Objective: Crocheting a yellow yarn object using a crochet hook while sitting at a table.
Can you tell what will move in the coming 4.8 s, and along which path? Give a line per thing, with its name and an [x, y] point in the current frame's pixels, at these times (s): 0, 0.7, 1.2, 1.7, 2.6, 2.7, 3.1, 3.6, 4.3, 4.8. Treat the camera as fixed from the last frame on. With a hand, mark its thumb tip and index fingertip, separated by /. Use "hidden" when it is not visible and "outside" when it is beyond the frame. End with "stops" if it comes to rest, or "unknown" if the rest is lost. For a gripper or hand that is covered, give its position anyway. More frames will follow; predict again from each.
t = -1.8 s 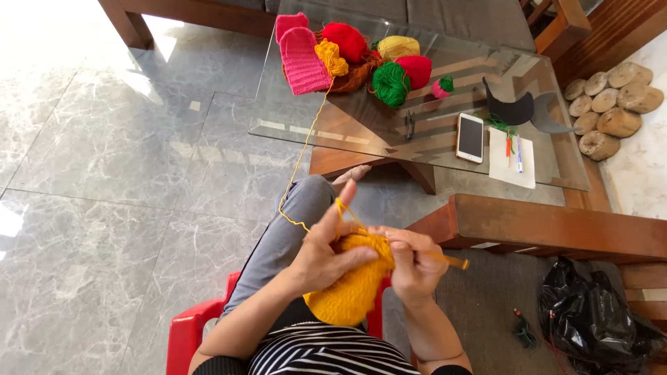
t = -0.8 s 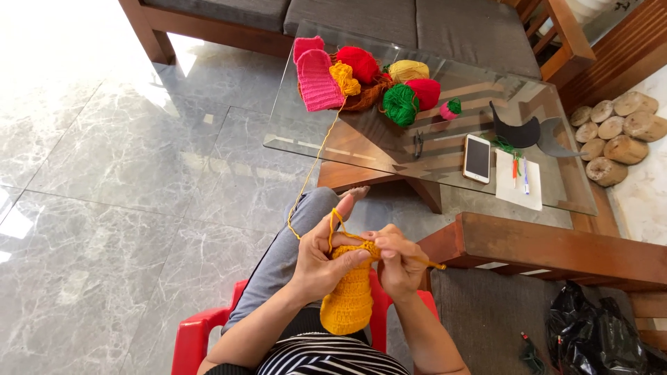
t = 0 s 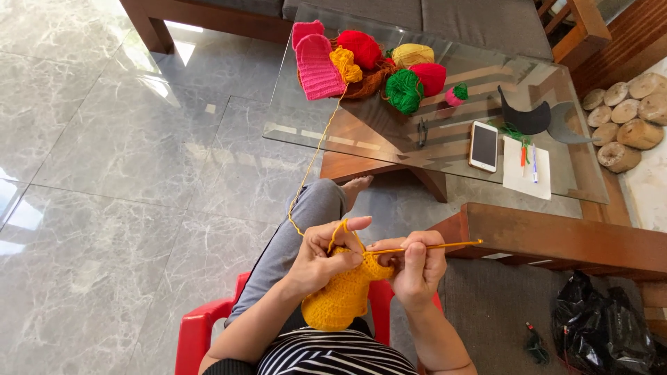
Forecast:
yellow crocheted piece: [341, 292] [357, 292] [351, 286] [357, 283] [350, 288] [339, 290] [359, 294] [368, 299] [345, 302] [336, 309]
orange crochet hook: [422, 248] [405, 257] [397, 259] [412, 268] [432, 276] [435, 275] [424, 279] [424, 272] [439, 284] [438, 269]
left hand: [360, 258]/[366, 220] [367, 252]/[355, 204] [368, 248]/[350, 191] [368, 249]/[357, 200] [361, 254]/[369, 244] [364, 261]/[373, 226] [372, 262]/[366, 208] [372, 257]/[366, 220] [364, 264]/[371, 236] [357, 269]/[374, 250]
right hand: [423, 245]/[411, 249] [390, 248]/[384, 244] [380, 254]/[373, 243] [403, 269]/[394, 254] [418, 270]/[406, 264] [422, 271]/[405, 271] [410, 274]/[397, 266] [419, 270]/[409, 262] [431, 283]/[413, 278] [429, 272]/[413, 269]

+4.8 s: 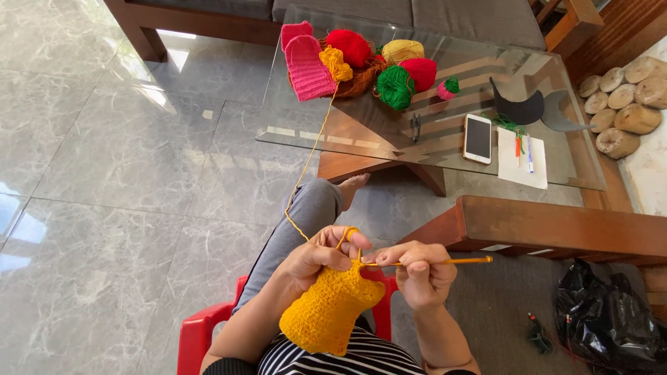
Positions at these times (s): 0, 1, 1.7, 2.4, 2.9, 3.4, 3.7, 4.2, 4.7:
yellow crocheted piece: [329, 306] [372, 283] [399, 294] [363, 286] [374, 295] [363, 288] [360, 294] [364, 292] [363, 287]
orange crochet hook: [427, 262] [402, 226] [430, 239] [410, 282] [437, 269] [395, 272] [406, 264] [405, 260] [406, 254]
left hand: [349, 266]/[365, 247] [336, 244]/[352, 218] [335, 210]/[345, 181] [377, 258]/[337, 175] [346, 233]/[334, 259] [374, 254]/[344, 202] [377, 261]/[369, 223] [375, 257]/[363, 250] [370, 252]/[333, 203]
right hand: [419, 265]/[403, 263] [397, 220]/[388, 230] [427, 235]/[416, 244] [397, 265]/[397, 256] [426, 268]/[416, 257] [377, 254]/[377, 247] [397, 250]/[391, 247] [390, 248]/[384, 245] [388, 243]/[380, 235]

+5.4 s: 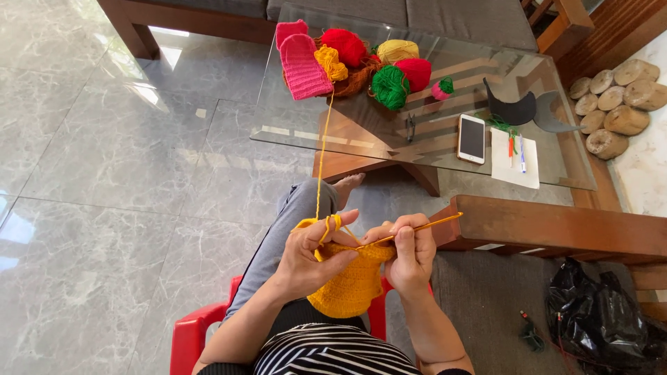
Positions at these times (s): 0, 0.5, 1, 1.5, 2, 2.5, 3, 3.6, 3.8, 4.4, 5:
yellow crocheted piece: [349, 281] [350, 271] [346, 288] [341, 287] [349, 288] [363, 288] [349, 278] [350, 276] [345, 274] [343, 274] [345, 280]
orange crochet hook: [409, 231] [400, 249] [385, 264] [411, 244] [388, 239] [392, 232] [383, 259] [382, 255] [396, 249] [413, 260] [410, 267]
left hand: [357, 255]/[353, 215] [352, 245]/[353, 241] [353, 247]/[346, 201] [351, 255]/[353, 222] [364, 251]/[360, 213] [340, 256]/[353, 227] [365, 239]/[352, 204] [353, 228]/[349, 204] [361, 239]/[350, 204] [358, 244]/[352, 244] [351, 245]/[343, 244]
right hand: [407, 229]/[398, 235] [385, 242]/[374, 244] [367, 262]/[363, 251] [410, 238]/[397, 246] [377, 233]/[369, 236] [387, 225]/[377, 229] [367, 247]/[369, 242] [366, 244]/[363, 235] [386, 241]/[376, 232] [405, 255]/[390, 251] [399, 262]/[387, 259]

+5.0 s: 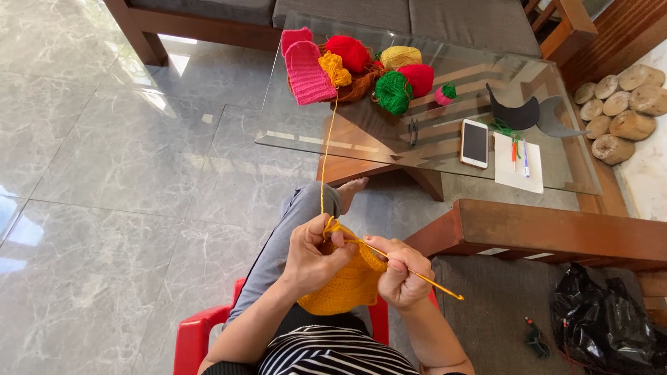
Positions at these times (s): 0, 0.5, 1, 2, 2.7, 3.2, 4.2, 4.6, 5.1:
yellow crocheted piece: [345, 281] [344, 284] [340, 294] [346, 288] [328, 296] [323, 295] [351, 283] [353, 281] [358, 280]
orange crochet hook: [409, 269] [411, 258] [409, 235] [413, 239] [411, 273] [402, 236] [400, 246] [385, 249] [396, 232]
left hand: [351, 247]/[343, 246] [361, 252]/[344, 243] [362, 260]/[354, 208] [354, 241]/[341, 198] [347, 248]/[353, 224] [353, 265]/[364, 236] [361, 241]/[328, 186] [362, 244]/[354, 237] [364, 242]/[319, 184]
right hand: [397, 263]/[386, 261] [407, 248]/[396, 255] [410, 231]/[400, 238] [414, 236]/[399, 236] [398, 273]/[387, 265] [400, 236]/[389, 242] [388, 241]/[381, 235] [377, 241]/[371, 236] [383, 231]/[374, 229]

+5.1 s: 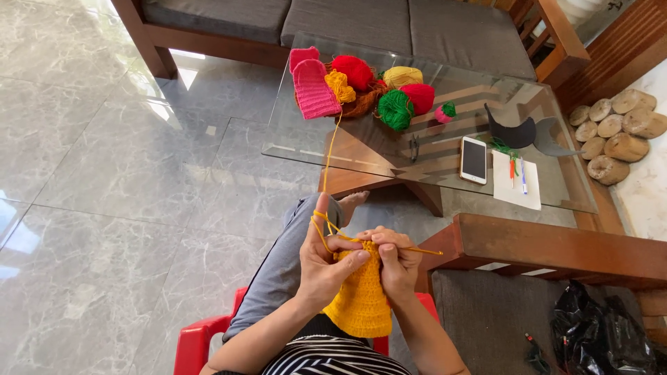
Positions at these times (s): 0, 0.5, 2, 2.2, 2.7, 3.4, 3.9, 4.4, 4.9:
yellow crocheted piece: [359, 292] [357, 295] [328, 304] [322, 313] [349, 294] [349, 296] [339, 295] [340, 292] [341, 280]
orange crochet hook: [396, 246] [401, 244] [414, 257] [408, 253] [391, 251] [397, 251] [398, 242] [403, 249] [371, 275]
left hand: [365, 254]/[323, 197] [363, 255]/[323, 194] [356, 281]/[364, 225] [349, 285]/[371, 241] [373, 261]/[345, 187] [361, 264]/[343, 204] [353, 271]/[345, 213] [347, 266]/[348, 220] [346, 252]/[338, 212]
right hand: [384, 244]/[375, 242] [404, 243]/[387, 243] [411, 259]/[400, 258] [410, 256]/[396, 257] [386, 246]/[375, 248] [393, 246]/[380, 245] [402, 241]/[389, 245] [397, 246]/[386, 252] [353, 264]/[354, 255]

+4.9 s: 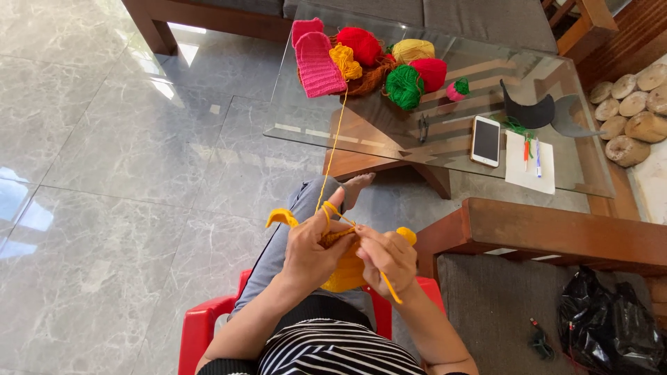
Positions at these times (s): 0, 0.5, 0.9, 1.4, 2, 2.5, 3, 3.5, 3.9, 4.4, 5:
yellow crocheted piece: [346, 267] [347, 287] [345, 289] [352, 281] [350, 281] [348, 295] [370, 297] [392, 311] [357, 292] [357, 284] [344, 283]
orange crochet hook: [377, 262] [401, 268] [417, 243] [388, 260] [416, 259] [418, 240] [434, 234] [441, 253] [416, 257] [389, 260] [418, 262]
left hand: [351, 238]/[343, 196] [361, 256]/[351, 194] [362, 257]/[360, 203] [360, 236]/[339, 188] [369, 251]/[356, 195] [361, 262]/[368, 221] [350, 260]/[347, 261] [324, 256]/[346, 269] [389, 251]/[336, 172] [373, 247]/[332, 184] [364, 249]/[330, 174]
right hand: [358, 251]/[359, 242] [389, 271]/[383, 256] [418, 240]/[405, 246] [365, 241]/[365, 237] [412, 259]/[401, 251] [418, 239]/[407, 247] [428, 232]/[414, 240] [441, 254]/[426, 257] [405, 253]/[398, 246] [375, 245]/[374, 239] [408, 257]/[396, 247]

